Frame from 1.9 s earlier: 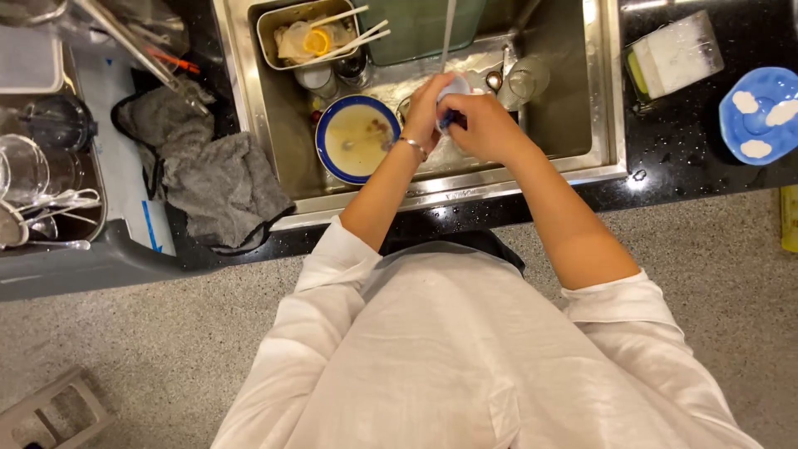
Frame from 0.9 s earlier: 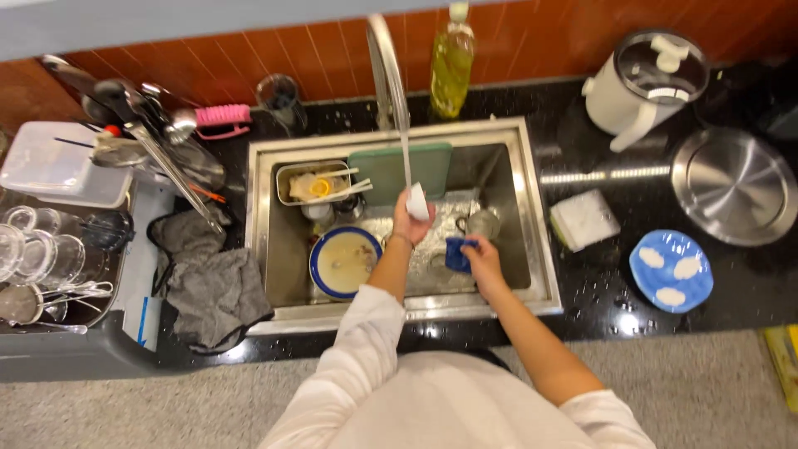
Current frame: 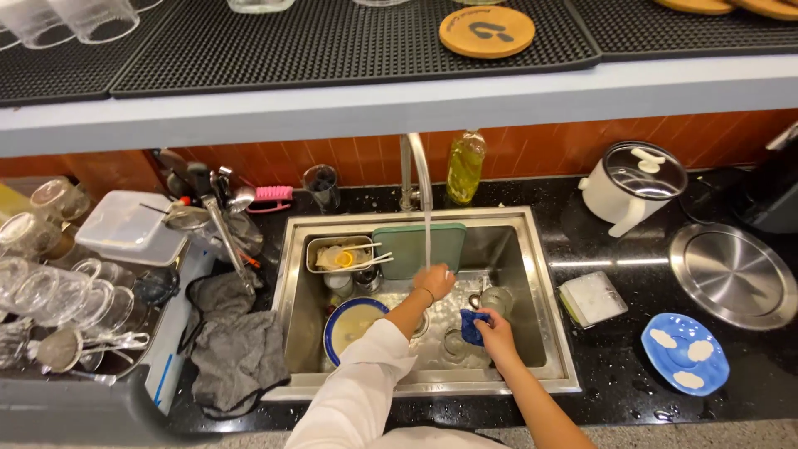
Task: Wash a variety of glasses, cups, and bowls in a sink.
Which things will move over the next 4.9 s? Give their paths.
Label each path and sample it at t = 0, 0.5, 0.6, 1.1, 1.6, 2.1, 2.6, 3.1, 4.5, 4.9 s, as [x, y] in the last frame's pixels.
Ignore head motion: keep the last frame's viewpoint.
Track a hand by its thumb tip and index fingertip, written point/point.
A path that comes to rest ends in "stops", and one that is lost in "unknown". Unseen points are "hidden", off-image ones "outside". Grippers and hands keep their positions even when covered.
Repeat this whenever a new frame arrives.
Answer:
left hand: [453, 274]/[445, 275] [425, 256]/[437, 259] [424, 257]/[435, 258] [442, 251]/[443, 254] [429, 260]/[430, 261] [440, 263]/[447, 259] [422, 273]/[435, 274] [429, 250]/[448, 260] [425, 252]/[444, 258] [421, 254]/[445, 260]

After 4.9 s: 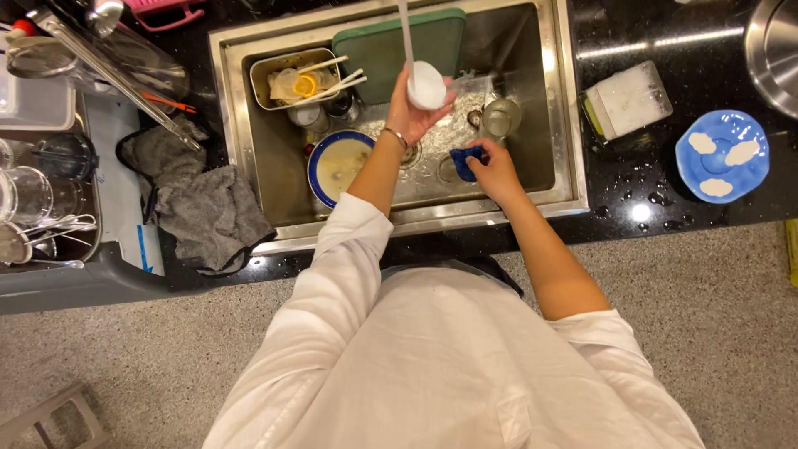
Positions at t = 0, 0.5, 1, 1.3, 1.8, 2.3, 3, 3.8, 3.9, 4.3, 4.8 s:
small white cup: [426, 86] [412, 111] [362, 128] [295, 146] [15, 222] outside [15, 173] [22, 152] [22, 152] hidden hidden
blue scouring sponge: [466, 162] [458, 172] [451, 162] [410, 164] [222, 165] [172, 173] [169, 184] [219, 174] [288, 154] [486, 123] [527, 125]
left hand: [403, 65]/[437, 70] [424, 133]/[411, 86] [337, 116]/[367, 117] [254, 155]/[291, 130] [34, 216]/outside outside [34, 177]/outside [28, 209]/outside [118, 219]/[133, 210] [327, 126]/[354, 142] [459, 30]/[454, 67]
right hand: [466, 159]/[467, 149] [459, 169]/[458, 159] [452, 161]/[451, 151] [413, 158]/[411, 147] [226, 158]/[223, 146] [175, 167]/[171, 153] [168, 176]/[166, 163] [228, 166]/[229, 152] [294, 141]/[299, 125] [495, 113]/[501, 103] [530, 112]/[541, 114]

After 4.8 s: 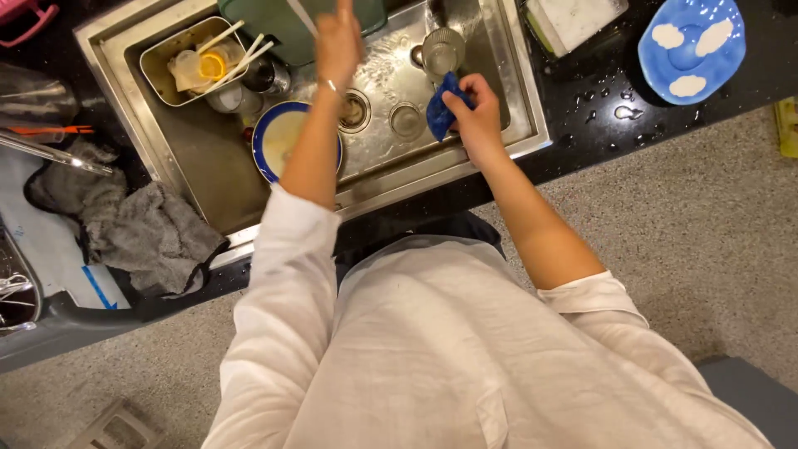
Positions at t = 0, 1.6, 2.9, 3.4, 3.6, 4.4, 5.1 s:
blue scouring sponge: [445, 106] [449, 108] [451, 66] [423, 108] [411, 86] [361, 106] [409, 95]
clear glass with brown band: [407, 120] [407, 120] [370, 90] [405, 102] [397, 87] [382, 99] [383, 79]
right hand: [446, 91]/[458, 90] [447, 103]/[461, 97] [464, 67]/[467, 48] [439, 56]/[413, 79] [400, 108]/[396, 92] [380, 123]/[373, 108] [389, 81]/[379, 71]

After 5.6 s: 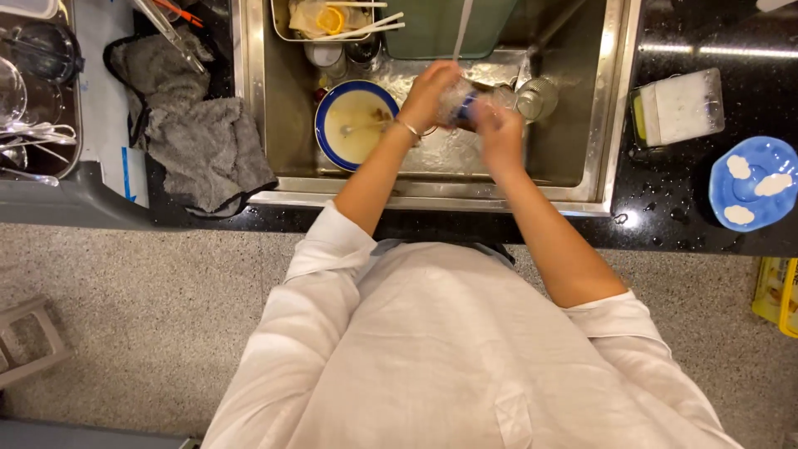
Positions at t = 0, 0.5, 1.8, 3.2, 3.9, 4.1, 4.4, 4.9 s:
blue scouring sponge: [470, 107] [473, 131] [485, 121] [475, 120] [459, 132] [481, 110] [480, 105] [483, 113]
clear glass with brown band: [471, 106] [465, 108] [462, 94] [453, 107] [443, 113] [448, 105] [447, 102] [455, 100]
left hand: [461, 80]/[462, 73] [458, 66]/[440, 59] [466, 93]/[449, 28] [443, 92]/[423, 59] [419, 82]/[421, 100] [429, 92]/[422, 59] [420, 81]/[427, 80] [437, 70]/[439, 78]
right hand: [487, 102]/[483, 105] [454, 129]/[461, 109] [479, 90]/[468, 88] [464, 117]/[464, 122] [446, 124]/[463, 124] [466, 92]/[467, 106] [455, 95]/[468, 110] [476, 85]/[482, 105]

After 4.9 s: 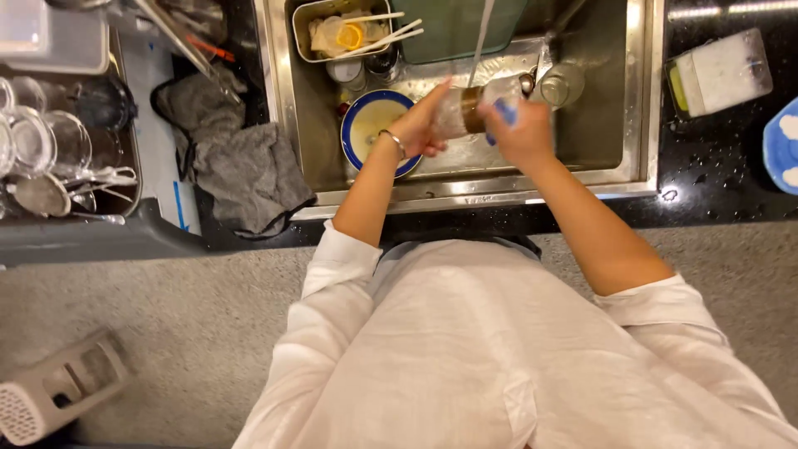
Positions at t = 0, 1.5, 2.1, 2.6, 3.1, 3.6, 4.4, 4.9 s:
blue scouring sponge: [501, 118] [542, 121] [539, 126] [535, 129] [525, 135] [522, 140] [535, 126] [532, 126]
clear glass with brown band: [474, 109] [474, 51] [459, 77] [452, 72] [469, 73] [463, 83] [475, 57] [480, 57]
left hand: [453, 82]/[455, 90] [478, 75]/[468, 29] [444, 38]/[469, 53] [473, 103]/[466, 55] [483, 79]/[459, 51] [476, 59]/[457, 39] [489, 57]/[474, 30] [500, 70]/[487, 34]
right hand: [493, 93]/[500, 112] [553, 91]/[539, 109] [538, 103]/[529, 119] [532, 106]/[525, 122] [520, 116]/[516, 129] [517, 116]/[514, 128] [526, 108]/[523, 114] [523, 110]/[518, 121]

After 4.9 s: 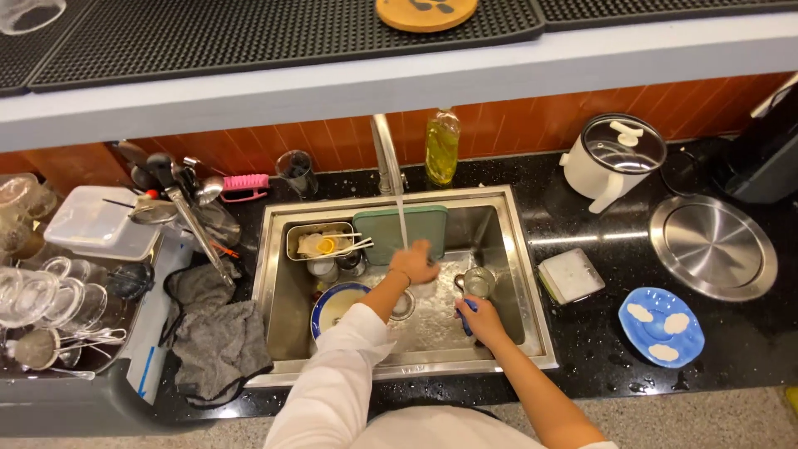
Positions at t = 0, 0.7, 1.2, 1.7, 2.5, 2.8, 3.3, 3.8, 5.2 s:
blue scouring sponge: [468, 314] [472, 309] [478, 310] [470, 312] [464, 316] [463, 310] [522, 280] [560, 270] [560, 270]
clear glass with brown band: [424, 266] [415, 269] [432, 267] [419, 274] [397, 277] [408, 279] [402, 308] [415, 281] [393, 276]
left hand: [438, 274]/[427, 252] [427, 256]/[415, 244] [425, 251]/[411, 246] [426, 265]/[413, 254] [375, 276]/[395, 278] [417, 271]/[401, 257] [410, 280]/[406, 293] [429, 272]/[407, 258] [398, 284]/[382, 261]
right hand: [456, 301]/[456, 310] [464, 295]/[464, 304] [470, 294]/[470, 301] [459, 301]/[463, 306] [452, 304]/[454, 311] [448, 311]/[456, 306] [511, 270]/[516, 269] [480, 254]/[480, 254] [400, 258]/[392, 265]

